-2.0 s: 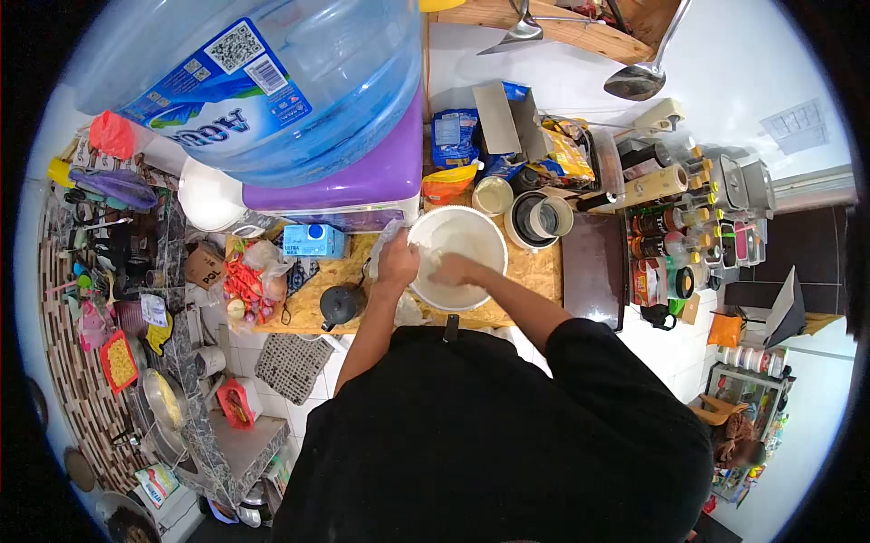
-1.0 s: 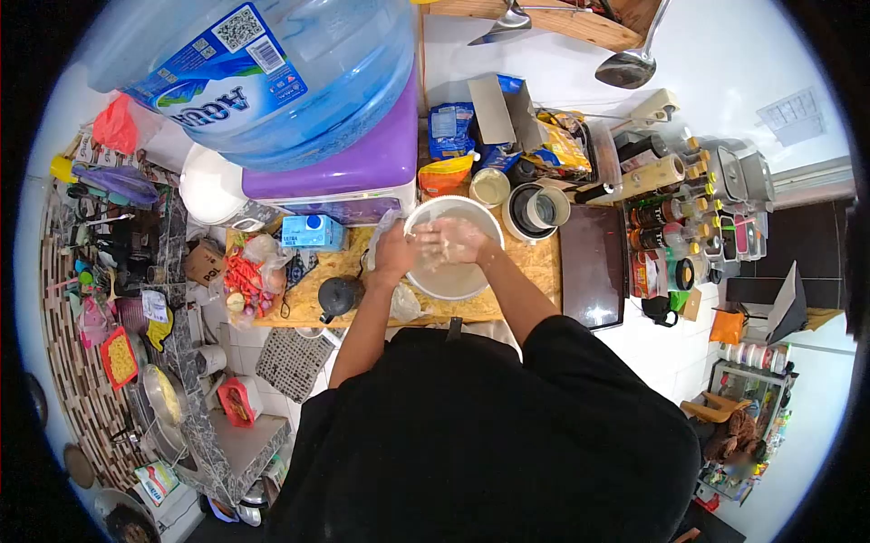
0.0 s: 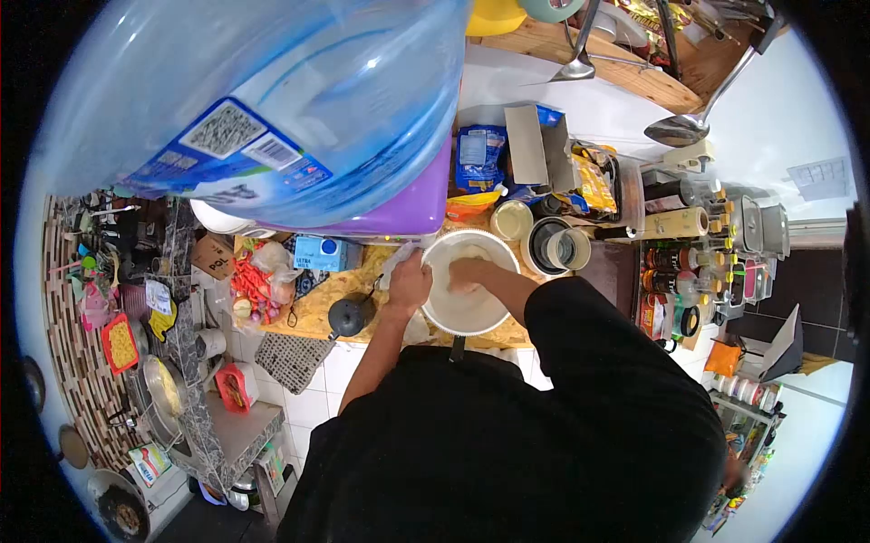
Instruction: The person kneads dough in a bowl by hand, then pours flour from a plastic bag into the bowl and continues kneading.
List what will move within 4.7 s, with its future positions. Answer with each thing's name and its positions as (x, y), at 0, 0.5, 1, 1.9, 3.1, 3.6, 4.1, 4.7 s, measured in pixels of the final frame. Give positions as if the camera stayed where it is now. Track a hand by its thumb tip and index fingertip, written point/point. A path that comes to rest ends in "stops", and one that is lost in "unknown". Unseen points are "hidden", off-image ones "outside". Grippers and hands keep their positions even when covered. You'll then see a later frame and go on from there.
lump of pale dough: (466, 258) (461, 262) (453, 256) (454, 258) (456, 274) (453, 267) (460, 268) (455, 263)
right hand: (460, 286)/(464, 280) (429, 283)/(422, 274) (450, 288)/(459, 283) (446, 299)/(440, 296) (450, 303)/(459, 305) (460, 295)/(462, 287) (444, 294)/(444, 302) (458, 305)/(464, 294)

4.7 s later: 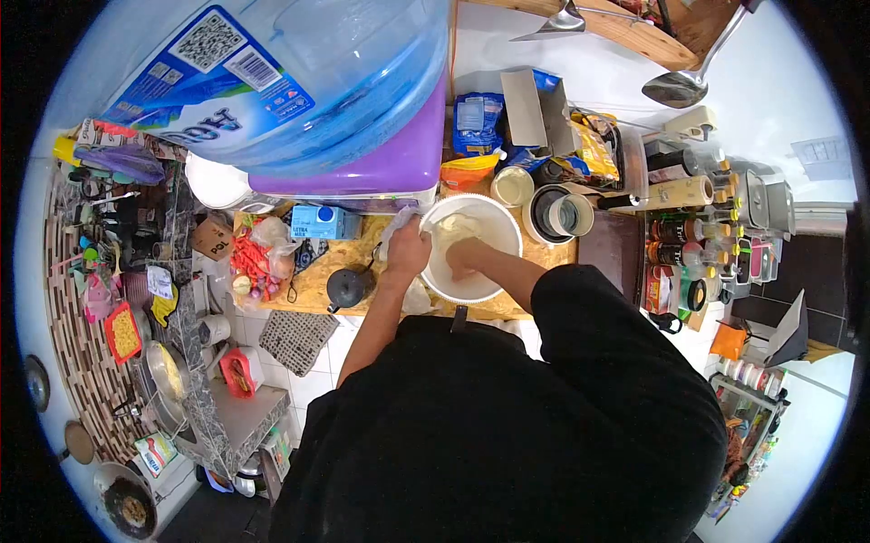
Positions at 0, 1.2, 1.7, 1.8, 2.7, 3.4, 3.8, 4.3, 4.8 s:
lump of pale dough: (455, 232) (457, 243) (460, 242) (462, 237) (452, 230) (451, 256) (453, 248) (442, 244) (478, 237)
right hand: (459, 275)/(465, 264) (466, 273)/(472, 268) (436, 254)/(439, 261) (438, 247)/(437, 257) (434, 255)/(436, 254) (447, 279)/(454, 277) (434, 263)/(441, 261) (447, 227)/(439, 232) (464, 263)/(473, 264)

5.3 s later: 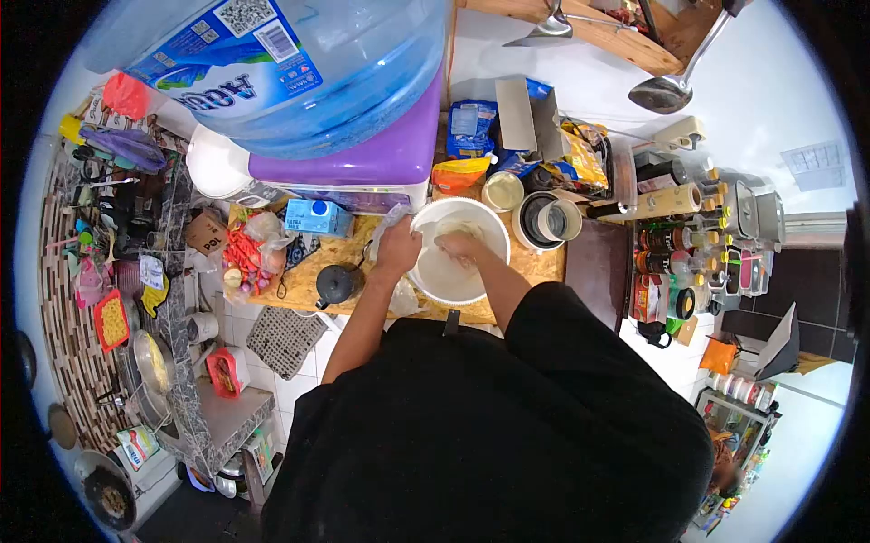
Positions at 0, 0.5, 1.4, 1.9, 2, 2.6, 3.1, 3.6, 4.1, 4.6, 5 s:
lump of pale dough: (465, 238) (433, 247) (442, 226) (441, 247) (440, 241) (447, 254) (432, 265) (434, 262) (441, 261) (443, 258) (451, 258)
right hand: (438, 240)/(444, 250) (431, 220)/(422, 225) (425, 242)/(428, 246) (436, 246)/(428, 247) (450, 242)/(444, 237) (457, 253)/(457, 239) (431, 274)/(444, 269) (423, 255)/(428, 266) (458, 281)/(465, 277) (463, 277)/(461, 266) (439, 271)/(445, 282)

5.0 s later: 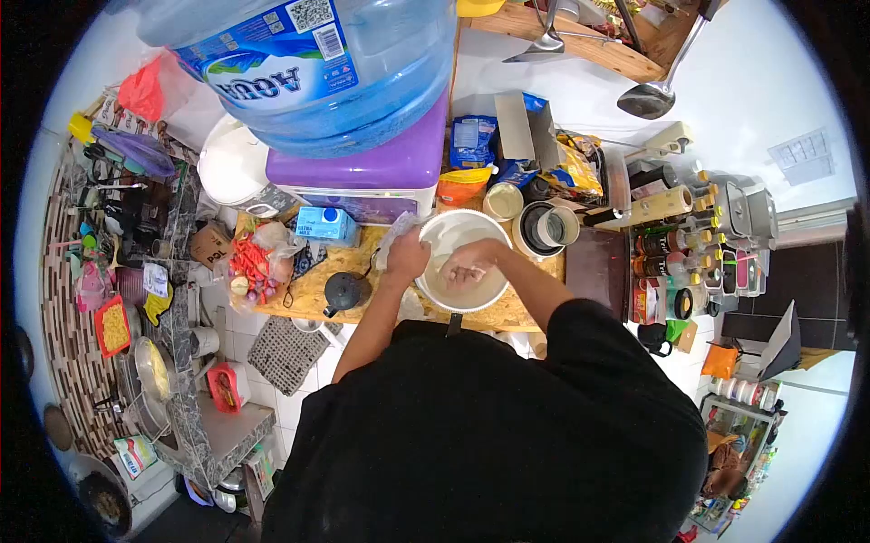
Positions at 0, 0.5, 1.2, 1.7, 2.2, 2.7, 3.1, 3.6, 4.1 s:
lump of pale dough: (455, 265) (447, 271) (447, 275) (434, 275) (436, 260) (440, 268) (439, 266) (437, 270) (438, 259)
right hand: (445, 278)/(450, 288) (436, 285)/(448, 287) (433, 254)/(439, 270) (424, 258)/(428, 261) (426, 256)/(434, 267) (456, 293)/(462, 287) (452, 285)/(456, 283) (422, 270)/(427, 282) (424, 271)/(426, 273)

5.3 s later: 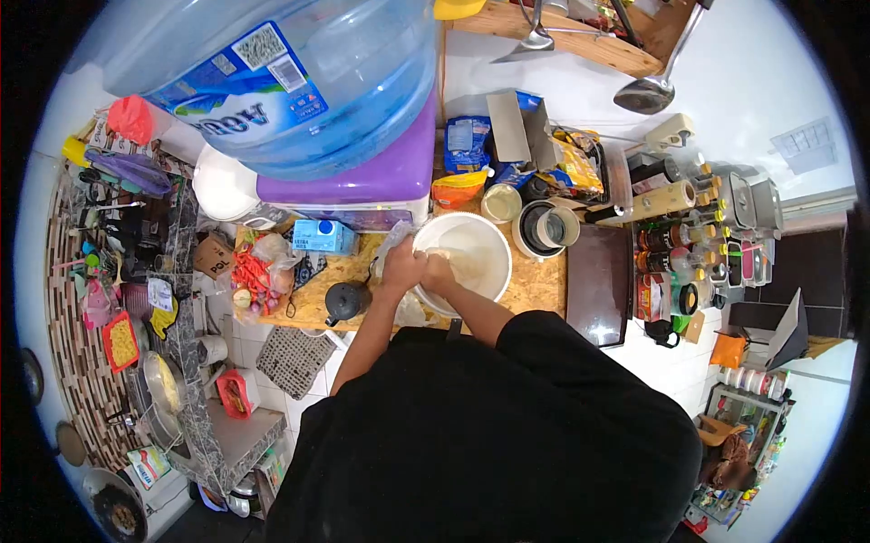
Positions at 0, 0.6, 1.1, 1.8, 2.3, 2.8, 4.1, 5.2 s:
right hand: (414, 260)/(417, 259) (439, 246)/(435, 256) (432, 255)/(439, 256) (421, 260)/(427, 260) (452, 257)/(457, 254) (445, 263)/(457, 254) (449, 247)/(446, 258) (438, 276)/(441, 283)

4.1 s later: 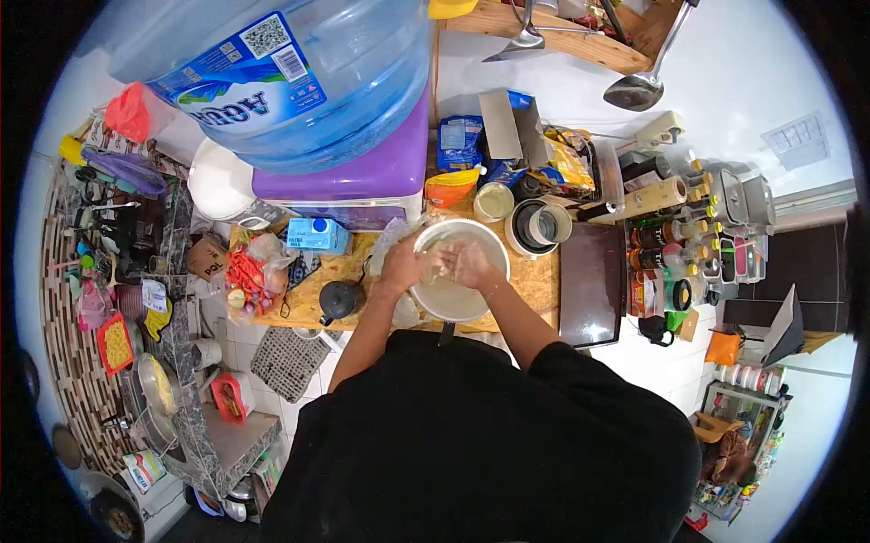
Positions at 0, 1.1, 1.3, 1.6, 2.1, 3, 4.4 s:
right hand: (442, 245)/(439, 256) (432, 274)/(435, 281) (438, 281)/(446, 276) (431, 274)/(439, 275) (437, 244)/(429, 253) (420, 257)/(428, 254) (436, 248)/(443, 238)

